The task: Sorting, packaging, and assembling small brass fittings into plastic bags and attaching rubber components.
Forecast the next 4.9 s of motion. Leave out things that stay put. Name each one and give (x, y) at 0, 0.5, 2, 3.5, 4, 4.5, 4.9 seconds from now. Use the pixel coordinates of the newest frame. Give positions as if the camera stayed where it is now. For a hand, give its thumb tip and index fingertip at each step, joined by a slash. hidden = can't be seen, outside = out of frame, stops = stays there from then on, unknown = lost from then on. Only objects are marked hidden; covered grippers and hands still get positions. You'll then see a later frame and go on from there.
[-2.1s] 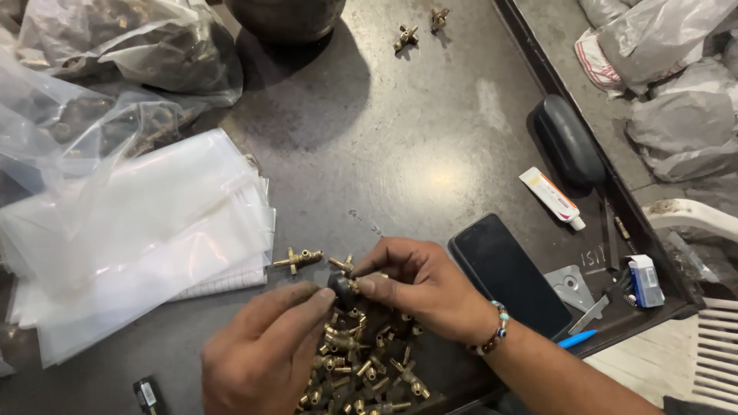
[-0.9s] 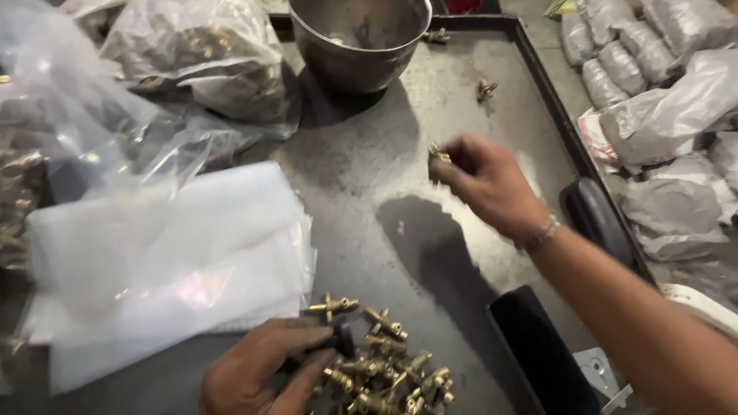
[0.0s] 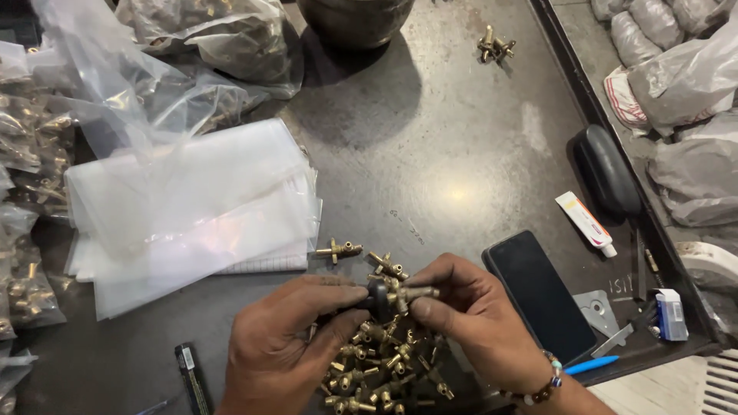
black round knob: (378, 302) (386, 311) (393, 336) (389, 322) (376, 324) (380, 325) (345, 299)
small brass valve: (408, 296) (411, 310) (423, 329) (419, 312) (404, 314) (411, 315) (404, 294)
left hand: (359, 317)/(357, 293) (369, 334)/(365, 307) (370, 351)/(371, 330) (369, 341)/(364, 318) (364, 344)/(358, 326) (367, 344)/(362, 325) (328, 320)/(325, 305)
right hand: (421, 301)/(414, 289) (409, 326)/(406, 306) (422, 330)/(417, 323) (417, 321)/(409, 303) (438, 314)/(404, 298) (443, 311)/(409, 301) (439, 291)/(421, 275)

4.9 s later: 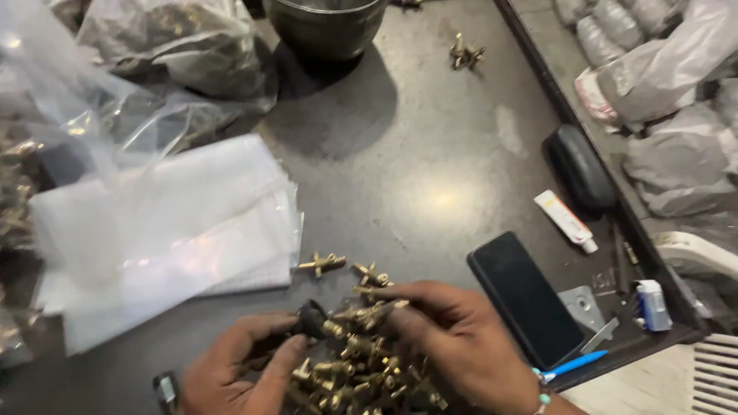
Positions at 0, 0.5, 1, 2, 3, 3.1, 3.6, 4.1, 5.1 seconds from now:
black round knob: (311, 319) (376, 262) (379, 284) (353, 241) (325, 233) (327, 236) (337, 246) (339, 244) (341, 233)
small brass valve: (371, 311) (453, 160) (412, 94) stops
small brass valve: (473, 58) (473, 58) (448, 102) (384, 219) (358, 227) (354, 232) (357, 241) (358, 243) (382, 80)
left hand: (294, 343)/(291, 327) (359, 275)/(355, 256) (366, 296)/(360, 278) (345, 259)/(337, 243) (318, 244)/(308, 235) (321, 248)/(312, 234) (329, 256)/(320, 242) (325, 257)/(326, 240) (337, 245)/(327, 231)
right hand: (404, 308)/(387, 292) (464, 146)/(468, 120) (455, 40)/(468, 21) (397, 223)/(385, 205) (378, 226)/(367, 225) (373, 230)/(363, 229) (367, 240)/(357, 236) (364, 245)/(355, 236) (405, 104)/(423, 83)

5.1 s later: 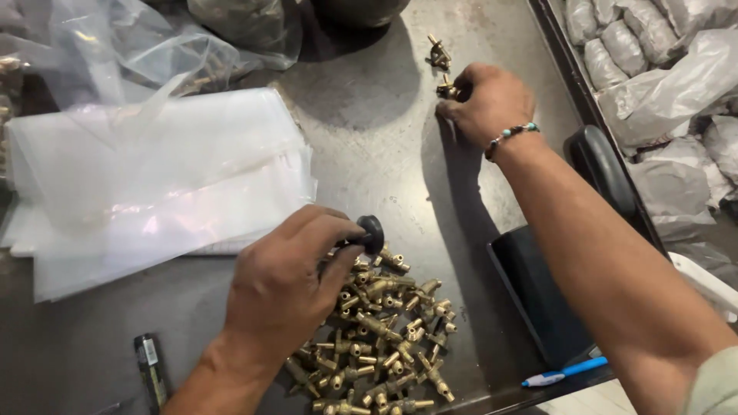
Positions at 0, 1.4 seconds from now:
small brass valve: (449, 90) (381, 232)
right hand: (441, 102)/(465, 83) (402, 224)/(385, 225)

